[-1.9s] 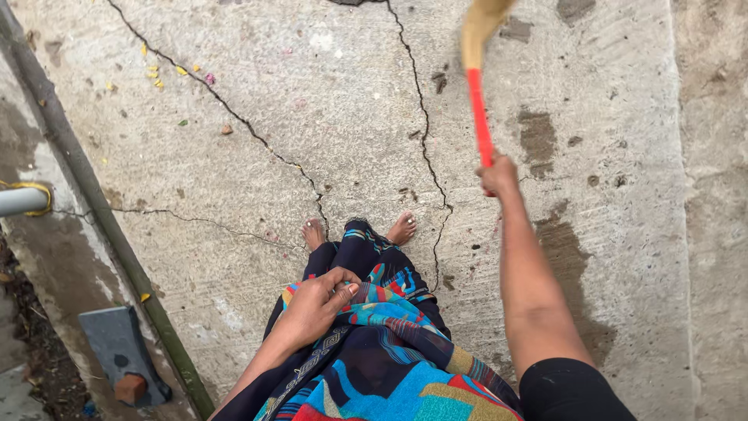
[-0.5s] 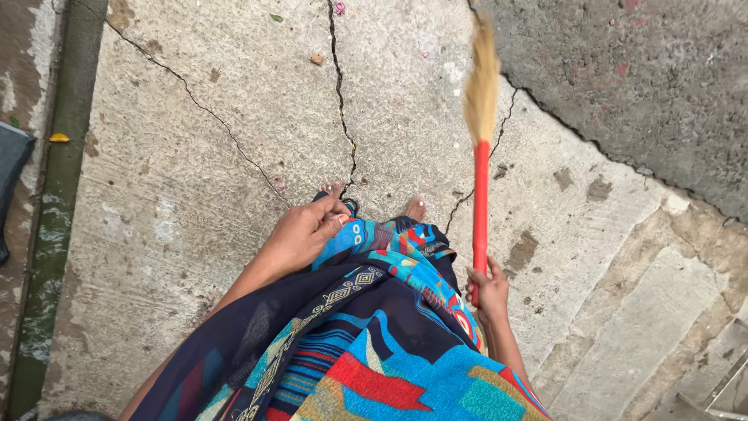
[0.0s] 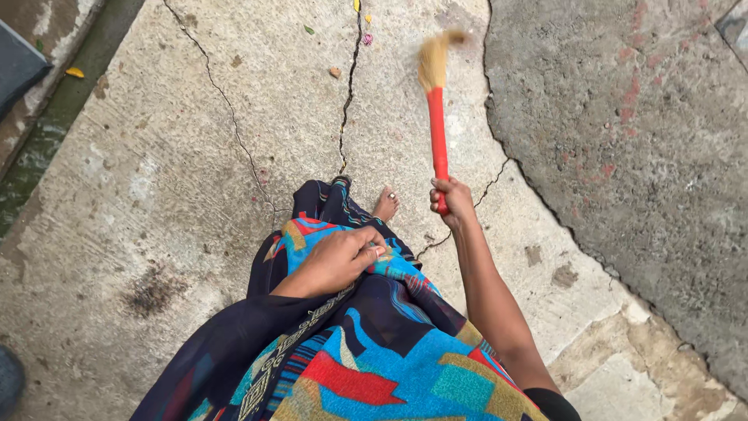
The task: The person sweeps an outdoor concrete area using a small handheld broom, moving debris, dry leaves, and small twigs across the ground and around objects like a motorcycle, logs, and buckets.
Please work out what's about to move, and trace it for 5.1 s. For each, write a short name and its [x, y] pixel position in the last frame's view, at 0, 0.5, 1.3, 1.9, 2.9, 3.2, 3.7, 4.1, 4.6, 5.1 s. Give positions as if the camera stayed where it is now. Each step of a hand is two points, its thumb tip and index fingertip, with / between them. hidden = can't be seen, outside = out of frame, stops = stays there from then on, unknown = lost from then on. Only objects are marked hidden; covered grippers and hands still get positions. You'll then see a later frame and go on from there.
grass broom with red handle: [436, 111] [362, 207] [413, 85] [437, 39] [251, 121] [268, 160] outside [175, 64] outside outside
left hand: [380, 248]/[377, 246] [371, 241]/[369, 239] [373, 248]/[371, 245] [381, 240]/[377, 237] [313, 187]/[320, 194] [319, 181]/[316, 183] [347, 86]/[336, 75] [244, 108]/[234, 111] outside [291, 15]/[276, 14]
right hand: [434, 184]/[438, 182] [462, 255]/[451, 235] [479, 179]/[483, 153] [479, 152]/[482, 127] [407, 193]/[401, 170] [450, 178]/[437, 157] [443, 108]/[437, 89] [463, 79]/[457, 69] outside outside

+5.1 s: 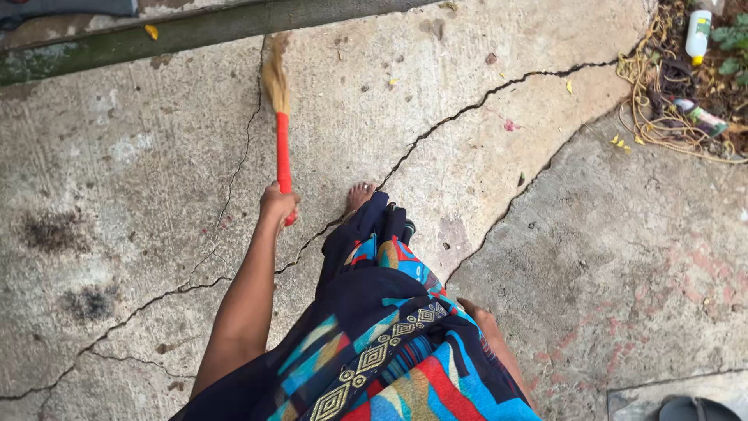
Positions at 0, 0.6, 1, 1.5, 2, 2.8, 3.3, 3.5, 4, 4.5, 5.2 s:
grass broom with red handle: [282, 126] [472, 148] [434, 191] [416, 211] [505, 164] [499, 87] [313, 123] [416, 100] [338, 27] [539, 34] [607, 42]
left hand: [299, 200]/[292, 186] [396, 225]/[398, 188] [378, 235]/[380, 216] [321, 221]/[344, 200] [406, 202]/[425, 177] [401, 161]/[411, 124] [320, 182]/[314, 172] [363, 174]/[365, 147] [320, 147]/[308, 111] [470, 96]/[454, 103] [555, 88]/[551, 73]
right hand: [456, 319]/[459, 299] [450, 321]/[448, 305] [446, 324]/[453, 306] [447, 345]/[452, 334] [449, 354]/[459, 337] [447, 350]/[451, 336] [471, 299]/[470, 288] [472, 265]/[472, 255] [481, 197]/[480, 190] [518, 181]/[518, 172] [576, 189]/[573, 185]

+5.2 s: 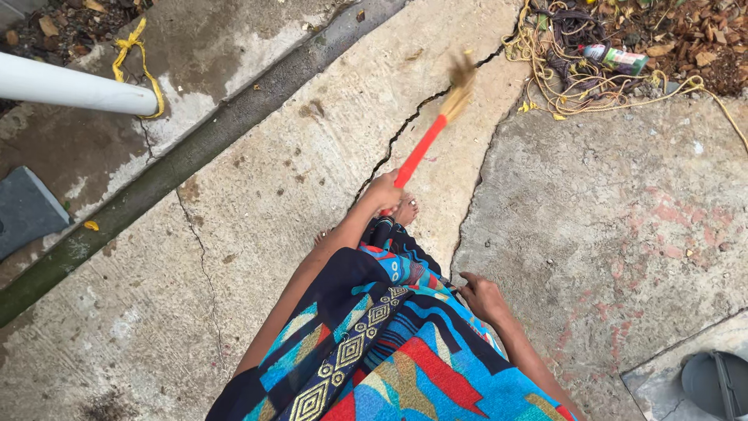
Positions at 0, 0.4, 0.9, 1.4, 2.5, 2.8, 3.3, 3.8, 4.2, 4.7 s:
grass broom with red handle: [434, 131] [507, 130] [495, 161] [513, 192] [440, 122] [542, 51] [468, 35] [301, 18] outside outside
left hand: [404, 198]/[400, 174] [482, 268]/[466, 233] [425, 241]/[420, 230] [410, 231]/[409, 220] [404, 190]/[404, 180] [371, 142]/[373, 136] [365, 96]/[364, 92] [367, 107]/[366, 103] [353, 152]/[353, 151] [381, 138]/[379, 137]
right hand: [460, 285]/[462, 272] [483, 229]/[482, 224] [500, 230]/[508, 217] [537, 295]/[546, 275] [463, 194]/[468, 178] [506, 137]/[515, 132] [452, 112]/[459, 109] [376, 81]/[373, 57] outside outside

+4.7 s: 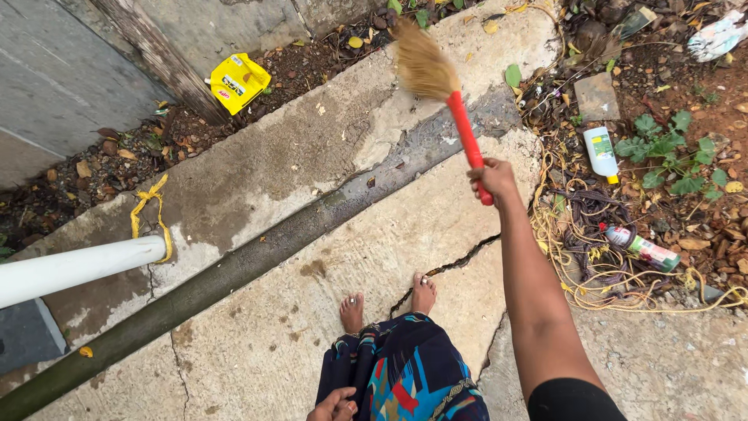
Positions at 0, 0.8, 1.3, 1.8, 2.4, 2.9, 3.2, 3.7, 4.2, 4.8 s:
grass broom with red handle: [457, 109] [543, 150] [507, 308] outside [525, 315] outside [570, 405] outside outside outside
left hand: [356, 404]/[358, 389] [361, 399]/[358, 383] [332, 414]/[332, 393] [297, 416]/[304, 391] outside/[380, 420] outside outside outside outside outside
right hand: [472, 174]/[479, 163] [490, 274]/[515, 250] [524, 414]/[532, 388] outside outside outside outside outside outside outside

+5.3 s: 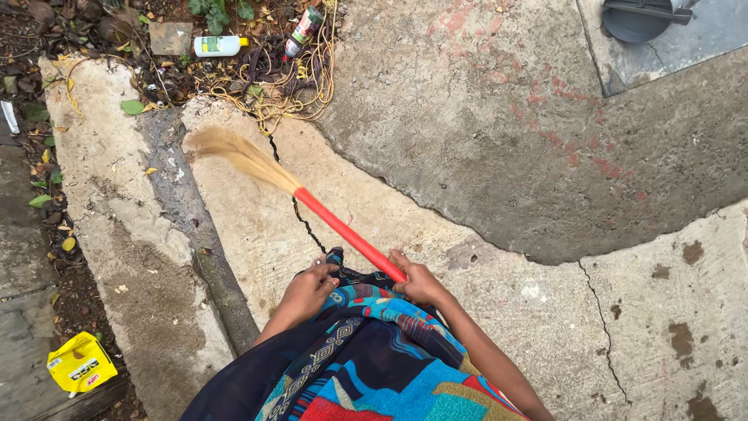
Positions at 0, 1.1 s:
grass broom with red handle: [307, 199] [437, 172]
left hand: [336, 280]/[335, 268] [444, 264]/[440, 251]
right hand: [400, 287]/[394, 250] [491, 280]/[492, 245]

